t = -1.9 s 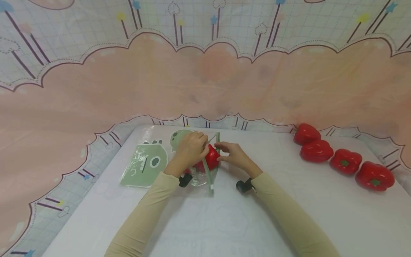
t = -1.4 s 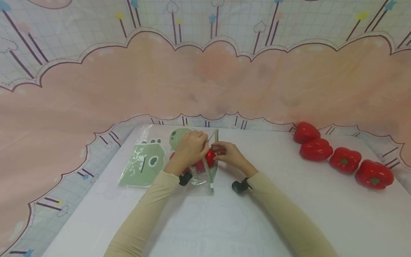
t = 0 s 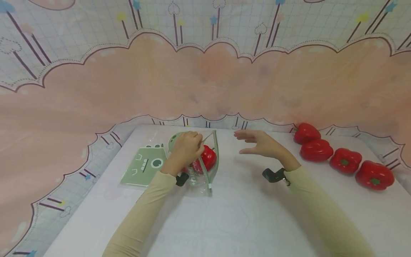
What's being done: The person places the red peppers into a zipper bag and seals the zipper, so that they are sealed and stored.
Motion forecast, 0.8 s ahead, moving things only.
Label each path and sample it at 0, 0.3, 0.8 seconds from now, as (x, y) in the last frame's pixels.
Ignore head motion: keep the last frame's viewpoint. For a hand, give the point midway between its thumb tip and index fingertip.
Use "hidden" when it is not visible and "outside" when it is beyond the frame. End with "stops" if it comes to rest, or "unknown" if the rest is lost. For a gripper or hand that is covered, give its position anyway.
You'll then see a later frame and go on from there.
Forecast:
right hand: (233, 143) (248, 139) (279, 135)

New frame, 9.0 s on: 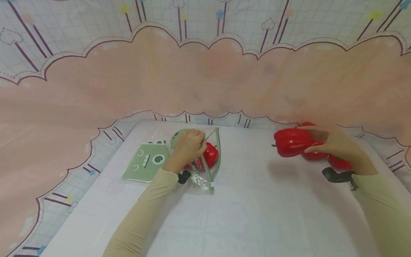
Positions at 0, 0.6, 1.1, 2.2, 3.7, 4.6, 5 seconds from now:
red bell pepper: (293, 142) (262, 143) (244, 146) (229, 153) (218, 152) (218, 149) (214, 152)
right hand: (298, 139) (264, 138) (247, 143) (230, 150) (219, 149) (218, 146) (216, 149)

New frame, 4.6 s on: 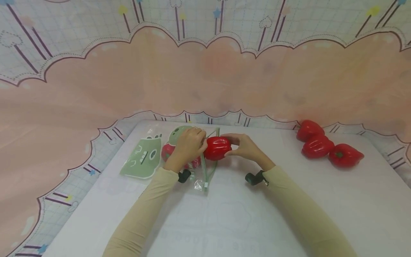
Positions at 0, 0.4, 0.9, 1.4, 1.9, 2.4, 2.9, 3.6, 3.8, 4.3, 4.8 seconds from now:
red bell pepper: (217, 148) (214, 152) (211, 151) (209, 151) (208, 150) (206, 150) stops
right hand: (218, 145) (215, 148) (211, 148) (211, 147) (209, 145) (209, 144) (208, 143) (211, 146) (213, 146) (226, 140) (244, 134)

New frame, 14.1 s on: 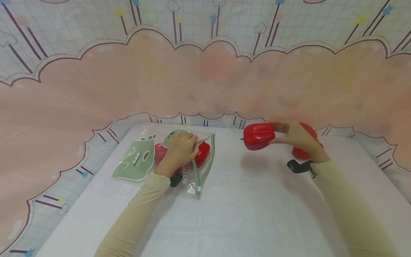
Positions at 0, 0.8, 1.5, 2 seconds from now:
red bell pepper: (259, 136) (235, 146) (227, 149) (224, 148)
right hand: (262, 132) (237, 142) (229, 146) (226, 146)

